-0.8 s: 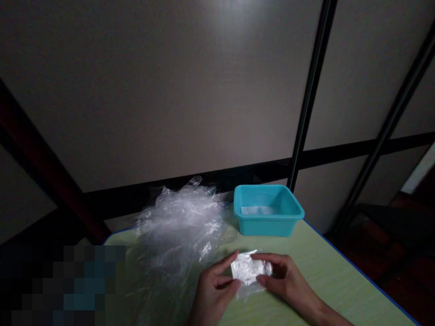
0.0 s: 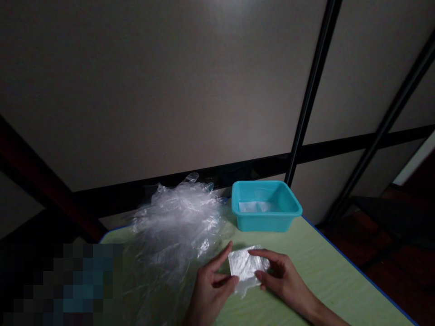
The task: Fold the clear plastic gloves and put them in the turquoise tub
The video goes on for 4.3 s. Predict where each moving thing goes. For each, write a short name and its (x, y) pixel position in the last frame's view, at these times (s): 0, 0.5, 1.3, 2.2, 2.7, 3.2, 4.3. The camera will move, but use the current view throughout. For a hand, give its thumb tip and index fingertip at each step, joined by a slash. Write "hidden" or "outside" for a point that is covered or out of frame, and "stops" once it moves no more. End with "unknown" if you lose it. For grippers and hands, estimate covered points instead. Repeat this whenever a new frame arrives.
clear plastic glove: (248, 266) (250, 264) (275, 219) (257, 219) stops
turquoise plastic tub: (266, 206) (266, 206) (262, 203) (268, 214) stops
left hand: (242, 276)/(231, 246) (243, 280)/(228, 241) (245, 210)/(239, 215) (240, 231)/(240, 230) stops
right hand: (253, 275)/(247, 255) (257, 266)/(250, 251) (278, 217)/(276, 188) (258, 217)/(248, 203) (260, 213)/(255, 208) (268, 208)/(252, 209) (264, 220)/(250, 225)

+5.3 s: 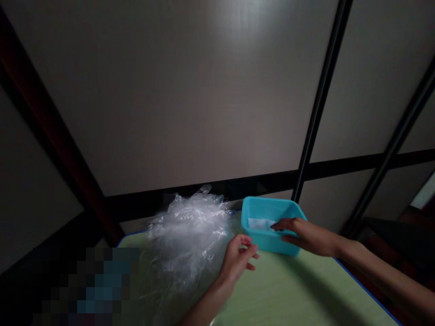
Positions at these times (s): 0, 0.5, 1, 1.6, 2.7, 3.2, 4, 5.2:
clear plastic glove: hidden (195, 292) (201, 300) (218, 299) outside outside outside outside
left hand: (256, 243)/(251, 243) (195, 270)/(194, 249) outside/(202, 285) (208, 291)/(212, 263) outside (244, 279)/(237, 281) outside/(260, 317) outside/(268, 292)
right hand: (282, 238)/(271, 233) outside outside outside (281, 306)/(269, 291) (307, 271)/(275, 291) outside/(255, 305) (258, 289)/(251, 262)

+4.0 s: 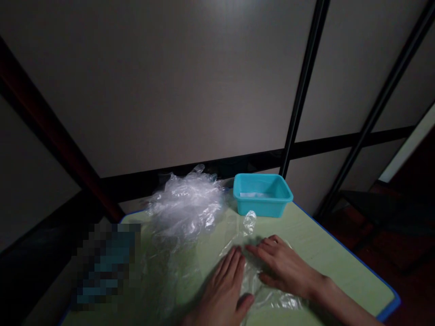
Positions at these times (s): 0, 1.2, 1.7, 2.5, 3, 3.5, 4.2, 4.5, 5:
clear plastic glove: (251, 273) (253, 273) (249, 273) (255, 268) (257, 268) (259, 268) (260, 272) (261, 279) (263, 276)
left hand: (249, 302)/(249, 260) (264, 277)/(255, 244) (224, 301)/(231, 254) (273, 288)/(264, 243) (269, 294)/(266, 247) (270, 291)/(266, 246) (251, 296)/(254, 251) (237, 300)/(241, 253) outside/(271, 269)
right hand: (264, 274)/(245, 251) (247, 242)/(242, 225) unknown

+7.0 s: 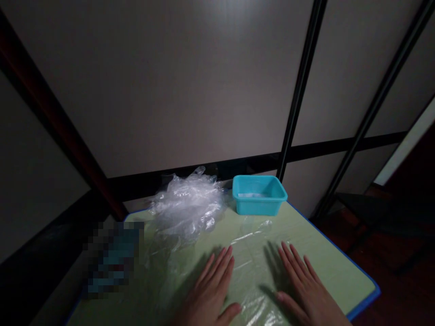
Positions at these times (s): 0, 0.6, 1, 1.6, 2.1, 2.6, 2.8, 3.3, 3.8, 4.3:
clear plastic glove: (254, 270) (256, 268) (257, 268) (255, 273) (253, 276) (251, 275) (249, 278) (250, 281) (247, 280) (248, 284)
left hand: (235, 306)/(239, 259) (266, 301)/(264, 260) (269, 300)/(266, 259) (241, 309)/(233, 257) (243, 289)/(243, 253) (238, 302)/(237, 257) (220, 325)/(223, 265) (240, 299)/(241, 259) outside/(235, 273) outside
right hand: (279, 293)/(282, 253) (263, 277)/(256, 251) (264, 276)/(260, 249) (267, 276)/(264, 245) (259, 259)/(251, 237) (258, 259)/(251, 236) (258, 260)/(252, 237) (258, 277)/(251, 247) (254, 309)/(250, 266) outside

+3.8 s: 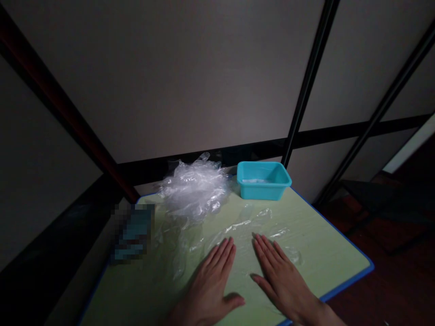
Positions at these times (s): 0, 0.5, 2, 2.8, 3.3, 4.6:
left hand: (238, 302)/(238, 248) (219, 313)/(233, 291) (232, 255)/(233, 266) (226, 226)/(224, 229) (218, 229)/(221, 231) (206, 241)/(220, 231)
right hand: (255, 276)/(252, 242) outside/(266, 295) (288, 216)/(288, 223) (255, 203)/(258, 209) (253, 208)/(253, 213) (271, 226)/(272, 220)

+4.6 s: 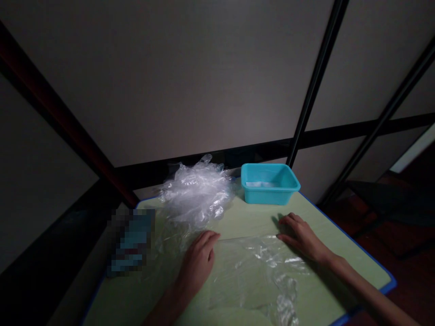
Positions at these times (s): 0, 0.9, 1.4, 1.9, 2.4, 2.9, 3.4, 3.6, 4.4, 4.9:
clear plastic glove: (256, 272) (255, 270) (259, 261) (260, 262) (261, 254) (264, 257) (265, 258) (262, 258) stops
left hand: (209, 250)/(224, 240) (237, 276)/(239, 239) (257, 286)/(257, 239) (262, 284)/(259, 239) (264, 275)/(259, 234) (264, 275)/(260, 234) (263, 270)/(259, 232) (256, 267)/(258, 232) (242, 270)/(242, 233) (256, 303)/(263, 266)
right hand: (278, 234)/(279, 227) (273, 262)/(262, 230) (285, 274)/(289, 271) (291, 288)/(290, 269) (287, 257)/(283, 251) (299, 269)/(285, 248) (291, 262)/(276, 243) (266, 272)/(259, 242) (289, 320)/(269, 275) outside

